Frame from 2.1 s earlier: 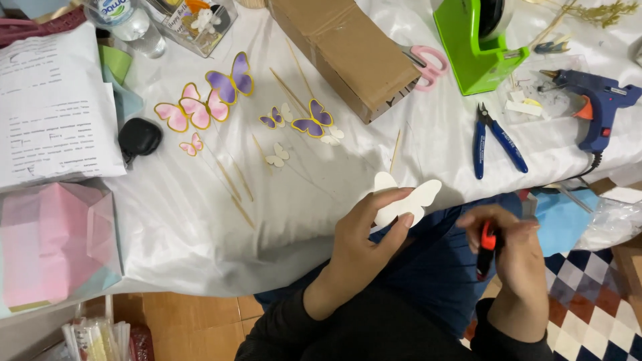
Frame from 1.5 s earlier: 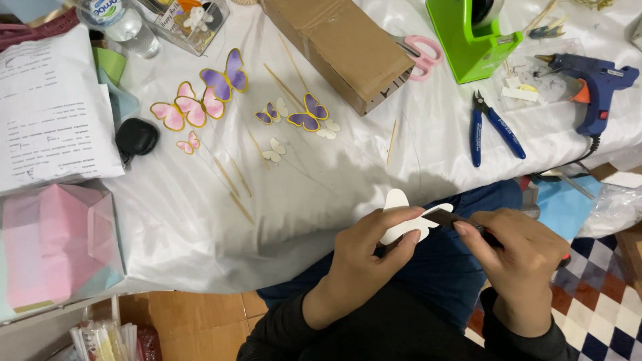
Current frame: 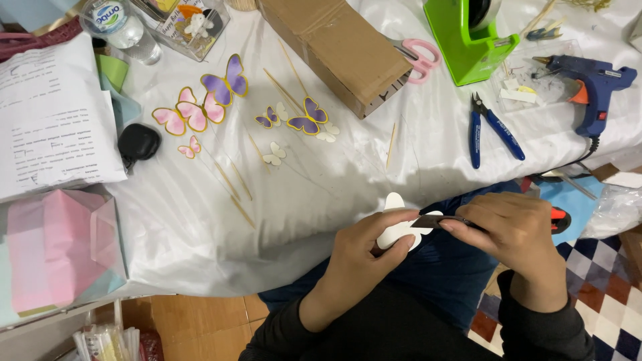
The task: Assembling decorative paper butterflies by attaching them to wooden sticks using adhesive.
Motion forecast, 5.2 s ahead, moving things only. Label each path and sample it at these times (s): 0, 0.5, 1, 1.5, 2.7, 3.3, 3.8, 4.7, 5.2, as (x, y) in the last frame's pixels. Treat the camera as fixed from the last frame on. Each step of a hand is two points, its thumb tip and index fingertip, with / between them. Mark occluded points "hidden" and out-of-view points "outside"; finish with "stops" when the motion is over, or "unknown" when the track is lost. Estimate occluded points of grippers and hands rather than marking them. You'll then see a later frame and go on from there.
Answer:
large white paper butterfly: (405, 228) (407, 226) (408, 222) (404, 216) (358, 185) (377, 187) (384, 195) (387, 199) (383, 183)
red and black utility knife: (483, 221) (484, 215) (483, 214) (482, 216) (451, 143) (433, 113) stops
left hand: (412, 239)/(416, 216) (415, 238)/(420, 214) (417, 233)/(419, 210) (415, 225)/(416, 204) (358, 200)/(350, 173) (373, 205)/(365, 186) (384, 205)/(381, 188) (387, 206)/(391, 188) (386, 192)/(382, 173)
right hand: (441, 220)/(461, 219) (443, 220)/(463, 216) (442, 218)/(462, 215) (439, 214)/(461, 217) (473, 91)/(461, 87) (400, 185)/(402, 187) (399, 191)/(397, 193) (406, 212)/(401, 215) (392, 242)/(390, 247)

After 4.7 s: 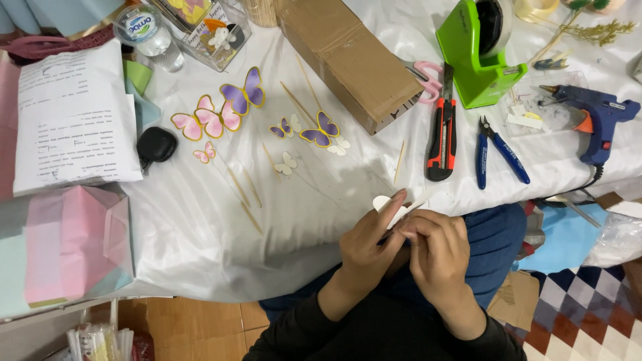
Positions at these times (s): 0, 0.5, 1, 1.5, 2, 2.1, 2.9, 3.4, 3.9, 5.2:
large white paper butterfly: (395, 210) (392, 193) (375, 170) (371, 164) (361, 166) (351, 161) (417, 171) (447, 200) (439, 203) (438, 196)
blue hot glue gun: (599, 111) (599, 111) (599, 111) (599, 111) (599, 111) (599, 111) (608, 241) (514, 262) (514, 262) (506, 260)
left hand: (394, 216)/(400, 198) (394, 202)/(392, 183) (369, 177)/(370, 161) (364, 174)/(365, 157) (361, 176)/(329, 145) (356, 172)/(339, 148) (409, 186)/(400, 192) (430, 211)/(428, 210) (426, 208)/(432, 211) (420, 204)/(408, 223)
right hand: (413, 223)/(408, 226) (398, 251)/(396, 256) (547, 113)/(550, 115) (522, 120)/(528, 123) (632, 130)/(627, 121) (621, 124)/(622, 130) (564, 253)/(558, 231) (501, 271)/(501, 251) (497, 268)/(503, 249) (490, 263)/(498, 247)

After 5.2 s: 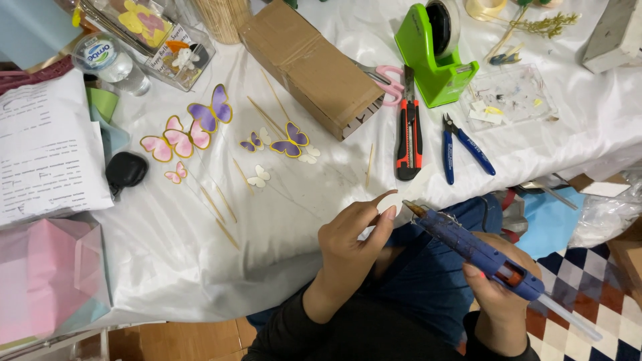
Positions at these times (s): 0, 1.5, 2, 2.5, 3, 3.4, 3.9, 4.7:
large white paper butterfly: (403, 197) (308, 155) (312, 160) (306, 161) (314, 163) (352, 184) (347, 189) (365, 196)
blue hot glue gun: (478, 253) (563, 105) (553, 110) stops
left hand: (388, 207)/(378, 226) (304, 170)/(298, 178) (307, 173)/(302, 177) (304, 175)/(297, 164) (313, 179)/(302, 167) (350, 202)/(349, 188) (350, 204)/(346, 206) (365, 212)/(368, 207)
right hand: (464, 258)/(472, 241) (549, 114)/(568, 131) (514, 146)/(525, 138) (402, 192)/(406, 193) (408, 194)/(410, 195) (400, 223)/(390, 221) (407, 226)/(392, 216) (394, 226)/(396, 222)

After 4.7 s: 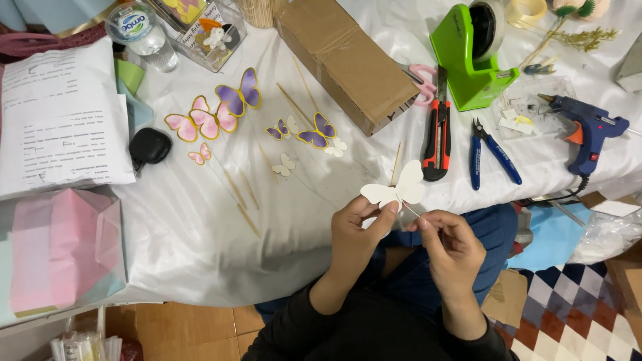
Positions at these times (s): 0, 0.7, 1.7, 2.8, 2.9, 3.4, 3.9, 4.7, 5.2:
large white paper butterfly: (395, 190) (399, 194) (401, 194) (405, 191) (404, 192) (380, 162) (375, 157) (370, 159) (376, 161)
thin white wire: (413, 212) (414, 213) (410, 213) (412, 212) (410, 213) (389, 200) (398, 199) (410, 211) (396, 198)
left hand: (394, 206)/(397, 202) (401, 208)/(396, 200) (400, 210)/(396, 212) (408, 207)/(400, 199) (406, 205)/(397, 199) (385, 178)/(375, 174) (381, 173)/(370, 169) (375, 174)/(365, 169) (383, 176)/(370, 168)
right hand: (421, 223)/(423, 219) (416, 215)/(417, 213) (417, 220)/(412, 222) (413, 213)/(413, 210) (411, 214)/(411, 211) (494, 191)/(478, 189) (413, 226)/(420, 200) (421, 223)/(422, 219) (424, 215)/(424, 211)

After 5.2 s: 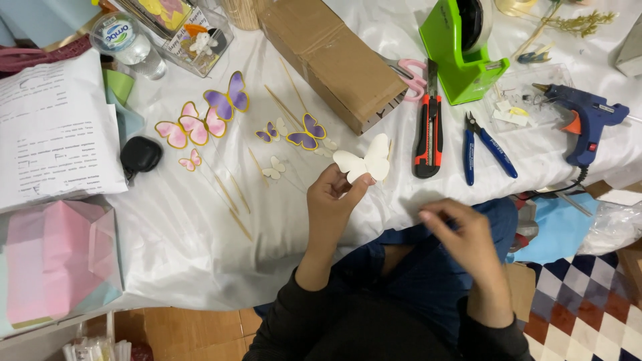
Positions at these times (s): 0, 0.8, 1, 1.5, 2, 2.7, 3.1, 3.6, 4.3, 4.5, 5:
large white paper butterfly: (364, 162) (388, 170) (387, 171) (383, 176) (379, 174) (397, 192) (398, 195) (396, 194) (393, 192) (393, 195) (395, 205)
thin white wire: (386, 199) (396, 214) (392, 213) (393, 218) (393, 219) (405, 237) (406, 239) (401, 233) (402, 238) (403, 240) (404, 243)
left hand: (371, 177)/(359, 169) (386, 185)/(384, 174) (385, 188)/(383, 180) (383, 188)/(379, 179) (385, 189)/(378, 176) (392, 208)/(386, 202) (393, 210)/(386, 212) (388, 207)/(381, 216) (383, 204)/(375, 211) (385, 203)/(378, 209) (395, 217)/(377, 225)
right hand: (416, 214)/(416, 210) (495, 45)/(500, 65) (503, 47)/(505, 64) (490, 84)/(491, 92) (477, 101)/(482, 110) (401, 218)/(393, 217) (400, 210)/(397, 217) (391, 201)/(394, 209) (388, 198)/(402, 203) (388, 199)/(403, 203) (418, 202)/(435, 219)

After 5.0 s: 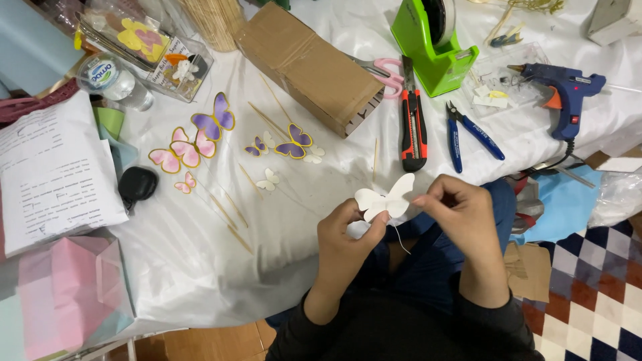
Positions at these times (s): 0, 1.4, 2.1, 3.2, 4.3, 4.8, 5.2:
large white paper butterfly: (385, 201) (394, 203) (374, 191) (371, 194) (374, 162) (376, 153) (371, 152)
thin white wire: (399, 237) (406, 253) (402, 235) (387, 218) (390, 215) (390, 204) (385, 205)
left hand: (387, 213)/(371, 222) (393, 207)/(381, 225) (377, 194)/(370, 197) (378, 197)/(372, 196) (377, 177)/(368, 166) (369, 162)/(373, 174) (370, 165)/(372, 164)
right hand: (410, 195)/(428, 209) (390, 211)/(406, 220) (383, 215)/(383, 218) (388, 209)/(387, 217) (487, 47)/(489, 43) (460, 35)/(460, 50) (469, 47)/(467, 60)

